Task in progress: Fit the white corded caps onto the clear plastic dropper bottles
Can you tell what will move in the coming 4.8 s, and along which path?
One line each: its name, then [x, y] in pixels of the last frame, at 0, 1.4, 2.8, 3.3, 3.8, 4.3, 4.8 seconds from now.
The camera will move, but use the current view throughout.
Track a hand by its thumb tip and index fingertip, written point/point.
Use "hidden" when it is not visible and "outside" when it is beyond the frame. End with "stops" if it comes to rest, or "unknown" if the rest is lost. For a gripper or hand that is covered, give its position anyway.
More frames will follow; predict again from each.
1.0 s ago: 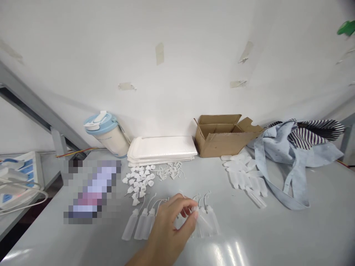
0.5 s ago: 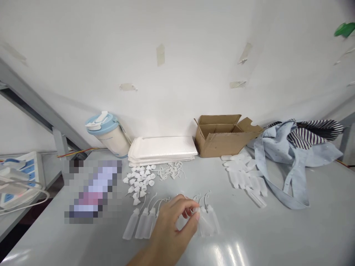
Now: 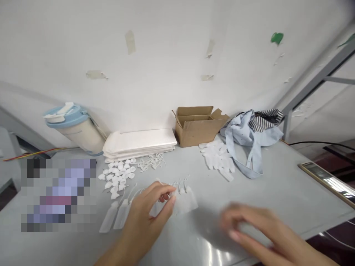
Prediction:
clear plastic dropper bottle: [180, 201] [197, 193] [198, 196] [198, 196] [198, 196] [198, 196] hidden
clear plastic dropper bottle: hidden hidden hidden [210, 163] [205, 167] [202, 173] [194, 196]
white corded cap: hidden hidden hidden hidden [154, 166] [160, 171] [182, 188]
left hand: [172, 197]/[177, 195] [197, 196]/[199, 183] [157, 168]/[159, 163] [146, 170]/[155, 171] [148, 172]/[158, 170] [159, 170]/[162, 173] [178, 185]/[185, 187]
right hand: [222, 236]/[212, 213] [199, 186]/[189, 189] [205, 168]/[205, 171] [218, 162]/[205, 158] [213, 166]/[200, 167] [201, 175]/[197, 170] [197, 203]/[188, 192]

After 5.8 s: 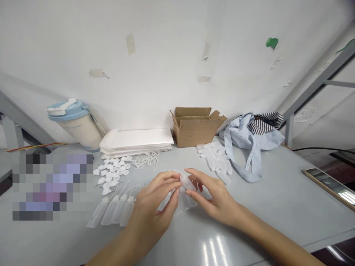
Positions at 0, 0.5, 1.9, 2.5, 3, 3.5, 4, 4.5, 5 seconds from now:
clear plastic dropper bottle: [189, 185] [187, 189] [187, 195] [188, 193] [202, 193] [196, 196] stops
white corded cap: [182, 178] [184, 179] [187, 180] [187, 179] [198, 180] [197, 180] [195, 180] [194, 185] [194, 185]
left hand: [175, 189]/[187, 189] [173, 189]/[182, 182] [183, 201]/[191, 185] [189, 199]/[191, 183] [206, 199]/[204, 184] [200, 200]/[200, 188] [198, 202]/[201, 185] [181, 183]/[182, 175] [149, 177]/[154, 177]
right hand: [190, 192]/[184, 172] [189, 194]/[183, 178] [191, 190]/[177, 179] [188, 191]/[180, 189] [205, 181]/[204, 193] [214, 177]/[205, 182] [211, 173]/[204, 179] [214, 165]/[204, 164] [218, 162]/[213, 161]

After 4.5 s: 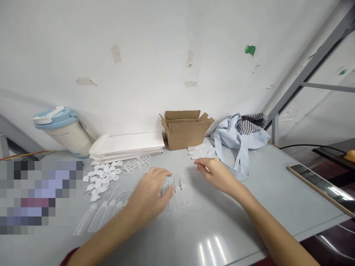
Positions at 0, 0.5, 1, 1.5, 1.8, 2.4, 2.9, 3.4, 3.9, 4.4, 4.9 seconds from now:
clear plastic dropper bottle: [209, 177] [209, 177] [208, 177] [201, 173] [198, 168] [185, 174] [178, 178] [177, 178] [177, 177] [168, 185] [166, 196]
white corded cap: hidden hidden hidden hidden hidden [141, 166] [135, 158] [135, 165] [134, 159] [161, 186] [165, 193]
left hand: [169, 186]/[171, 178] [138, 182]/[144, 181] [149, 177]/[151, 180] [152, 182]/[151, 187] [152, 183]/[150, 187] [132, 174]/[144, 169] [130, 163]/[136, 157] [134, 167]/[136, 161] [134, 167]/[135, 155] [161, 183]/[162, 197] [165, 186]/[162, 203]
right hand: [203, 166]/[194, 166] [206, 163]/[203, 162] [215, 178]/[221, 180] [210, 178]/[214, 179] [207, 172]/[210, 174] [192, 176]/[195, 176] [185, 181]/[186, 180] [184, 180]/[185, 179] [184, 180]/[184, 178] [179, 188]/[174, 181] [175, 199]/[170, 192]

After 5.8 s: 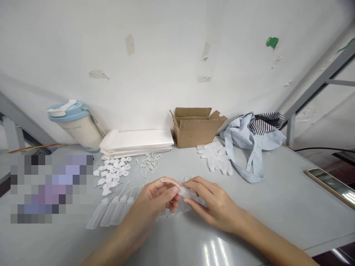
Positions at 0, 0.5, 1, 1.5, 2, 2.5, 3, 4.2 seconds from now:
clear plastic dropper bottle: [189, 194] [187, 192] [186, 194] [188, 197] [190, 196] [190, 196] [191, 193] [205, 193]
white corded cap: [181, 191] [182, 188] [182, 189] [183, 192] [182, 189] [180, 190] [183, 184] [201, 185]
left hand: [181, 186]/[180, 190] [181, 190]/[183, 189] [183, 195]/[186, 192] [183, 196]/[183, 198] [180, 192]/[182, 194] [182, 189]/[186, 187] [180, 188]/[185, 180] [173, 181]/[171, 173]
right hand: [189, 200]/[181, 187] [189, 198]/[180, 186] [189, 200]/[180, 183] [189, 201]/[181, 187] [192, 205]/[182, 184] [193, 202]/[182, 186] [196, 198]/[186, 181] [207, 189]/[201, 187]

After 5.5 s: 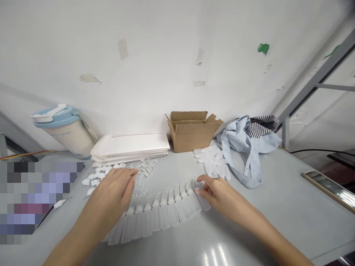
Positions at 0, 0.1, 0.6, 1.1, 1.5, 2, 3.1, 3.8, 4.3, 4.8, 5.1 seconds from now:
clear plastic dropper bottle: hidden hidden hidden hidden [209, 170] [208, 169] [190, 190] [181, 203] [184, 212] [183, 234] outside
white corded cap: hidden hidden hidden hidden hidden hidden [177, 191] [178, 191] [182, 195] [182, 210] [144, 234]
left hand: [138, 177]/[141, 176] [137, 179]/[141, 178] [141, 186]/[145, 187] [144, 188]/[145, 186] [144, 184]/[145, 178] [142, 178]/[146, 168] [168, 210]/[180, 194] [171, 212]/[179, 194] [179, 223]/[185, 200] [191, 241]/[189, 204] outside/[154, 249]
right hand: [202, 189]/[197, 184] [202, 188]/[197, 183] [204, 187]/[199, 183] [203, 189]/[197, 186] [210, 170]/[206, 168] [215, 170]/[201, 169] [191, 193]/[181, 178] [185, 209]/[176, 190] [189, 210]/[177, 198] [189, 231]/[173, 216] outside/[156, 241]

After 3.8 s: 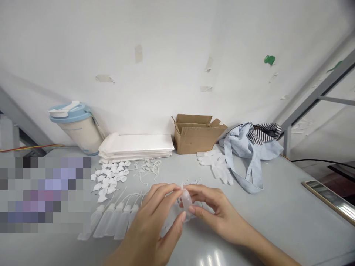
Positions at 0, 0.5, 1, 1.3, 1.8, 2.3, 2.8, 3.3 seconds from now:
clear plastic dropper bottle: [187, 202] [191, 211] [191, 231] outside outside outside outside outside
white corded cap: [184, 191] [189, 194] [189, 208] [151, 229] [92, 262] [90, 262] [88, 265] [88, 265]
left hand: [177, 211]/[186, 193] [185, 221]/[192, 199] [197, 238]/[195, 203] outside/[160, 244] outside/[95, 261] outside/[90, 261] [124, 179]/[131, 175] [117, 186]/[140, 174]
right hand: [190, 208]/[181, 189] [196, 209]/[184, 197] [197, 228]/[181, 213] outside/[164, 237] [193, 199]/[188, 180] [205, 179]/[201, 169] [208, 166]/[206, 160] [211, 168]/[201, 161]

